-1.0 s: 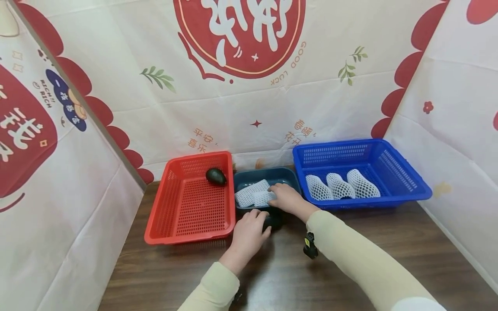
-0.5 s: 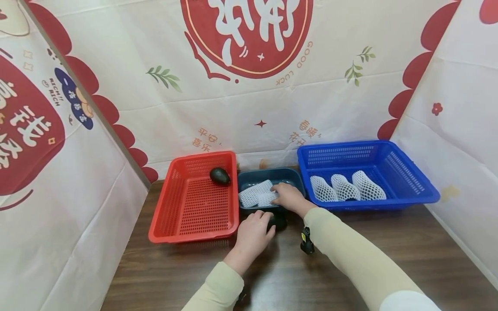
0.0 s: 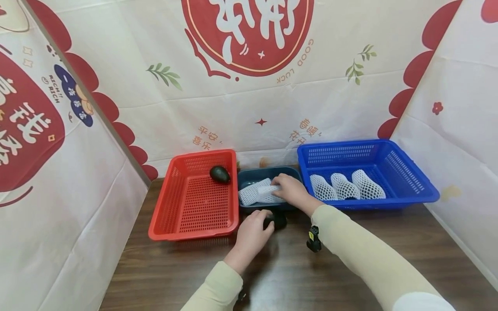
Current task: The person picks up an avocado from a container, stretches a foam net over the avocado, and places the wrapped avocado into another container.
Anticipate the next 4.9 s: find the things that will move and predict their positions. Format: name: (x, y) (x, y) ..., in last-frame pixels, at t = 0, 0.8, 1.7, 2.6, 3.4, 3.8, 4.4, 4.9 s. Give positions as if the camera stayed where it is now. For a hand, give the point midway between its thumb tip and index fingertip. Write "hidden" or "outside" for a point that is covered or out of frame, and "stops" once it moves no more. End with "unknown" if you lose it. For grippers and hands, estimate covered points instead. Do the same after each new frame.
dark green avocado: (275, 221) (275, 220) (274, 220) (274, 220) (270, 220) (271, 219) (268, 212) (266, 211)
white foam net: (270, 194) (271, 193) (274, 205) (289, 202) (298, 214) (300, 212) stops
left hand: (281, 218) (282, 215) (287, 216) (276, 213) (274, 215) (274, 215) (269, 209) (266, 208)
right hand: (279, 190) (278, 188) (284, 208) (302, 202) (310, 213) (313, 212) stops

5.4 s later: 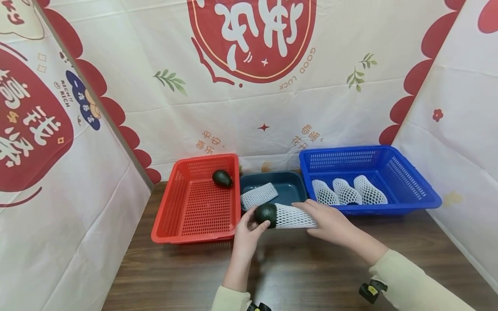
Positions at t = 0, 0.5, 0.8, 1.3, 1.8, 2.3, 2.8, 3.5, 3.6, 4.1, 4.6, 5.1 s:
dark green avocado: (270, 215) (271, 214) (270, 213) (273, 214) (274, 217) (276, 219) (277, 221) (272, 228) (270, 226) (260, 214) (263, 214) (271, 209)
white foam net: (296, 217) (289, 215) (286, 214) (284, 214) (282, 217) (279, 219) (279, 221) (275, 227) (272, 223) (256, 204) (259, 205) (268, 201)
left hand: (271, 213) (272, 212) (272, 212) (272, 211) (269, 213) (275, 216) (275, 216) (268, 209) (264, 207) (252, 200) (255, 202) (264, 204)
right hand: (306, 217) (298, 215) (290, 215) (284, 214) (283, 216) (279, 220) (277, 222) (274, 229) (273, 230) (273, 232) (279, 226) (286, 212)

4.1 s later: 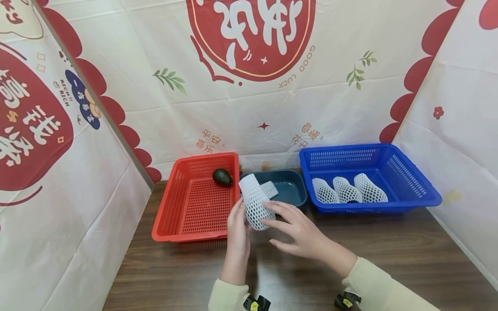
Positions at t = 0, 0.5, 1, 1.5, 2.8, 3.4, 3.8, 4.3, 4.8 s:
dark green avocado: (260, 213) (263, 213) (271, 208) (274, 205) (276, 204) (274, 202) (277, 201) (289, 196) (316, 197)
white foam net: (256, 203) (259, 203) (268, 200) (271, 198) (273, 197) (273, 196) (276, 195) (290, 189) (318, 190)
left hand: (252, 198) (255, 200) (264, 202) (266, 203) (269, 203) (269, 202) (272, 201) (286, 196) (320, 206)
right hand: (273, 231) (279, 224) (285, 211) (289, 207) (292, 201) (291, 201) (296, 201) (310, 200) (331, 195)

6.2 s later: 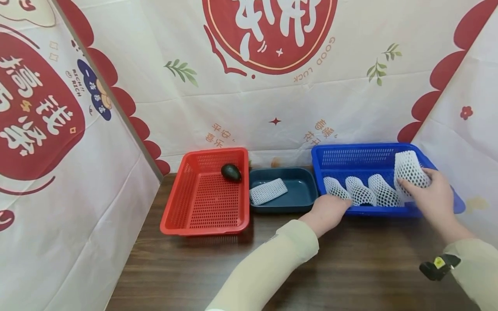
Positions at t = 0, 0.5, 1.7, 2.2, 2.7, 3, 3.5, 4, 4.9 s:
dark green avocado: (412, 180) (416, 183) hidden hidden hidden (417, 195) stops
white foam net: (411, 175) (414, 177) hidden hidden hidden (414, 191) stops

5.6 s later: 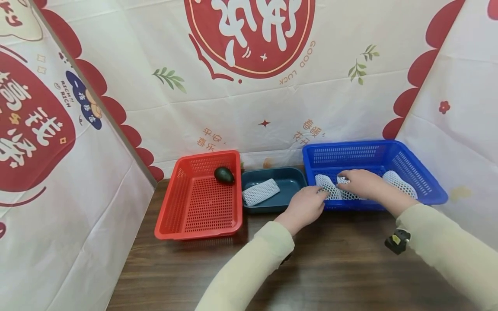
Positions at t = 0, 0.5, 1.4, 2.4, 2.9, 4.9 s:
dark green avocado: (224, 175) (224, 175) (224, 175) (225, 175) (226, 176) (227, 193)
left hand: (335, 199) (306, 186) (256, 177) (229, 181) (232, 179) (234, 201)
right hand: (344, 182) (322, 184) (262, 207) (233, 238) stops

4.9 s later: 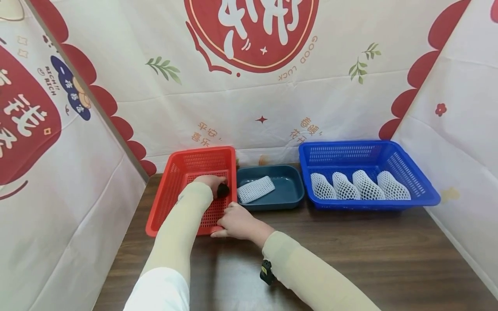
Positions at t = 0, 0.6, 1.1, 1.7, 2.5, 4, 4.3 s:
dark green avocado: (222, 190) (218, 187) (216, 181) (231, 183) (251, 196) (269, 218) (269, 218)
left hand: (229, 199) (229, 189) (227, 182) (238, 182) (258, 196) (268, 218) (268, 217)
right hand: (227, 234) (227, 234) (224, 223) (256, 188) (274, 196) (290, 216) (290, 217)

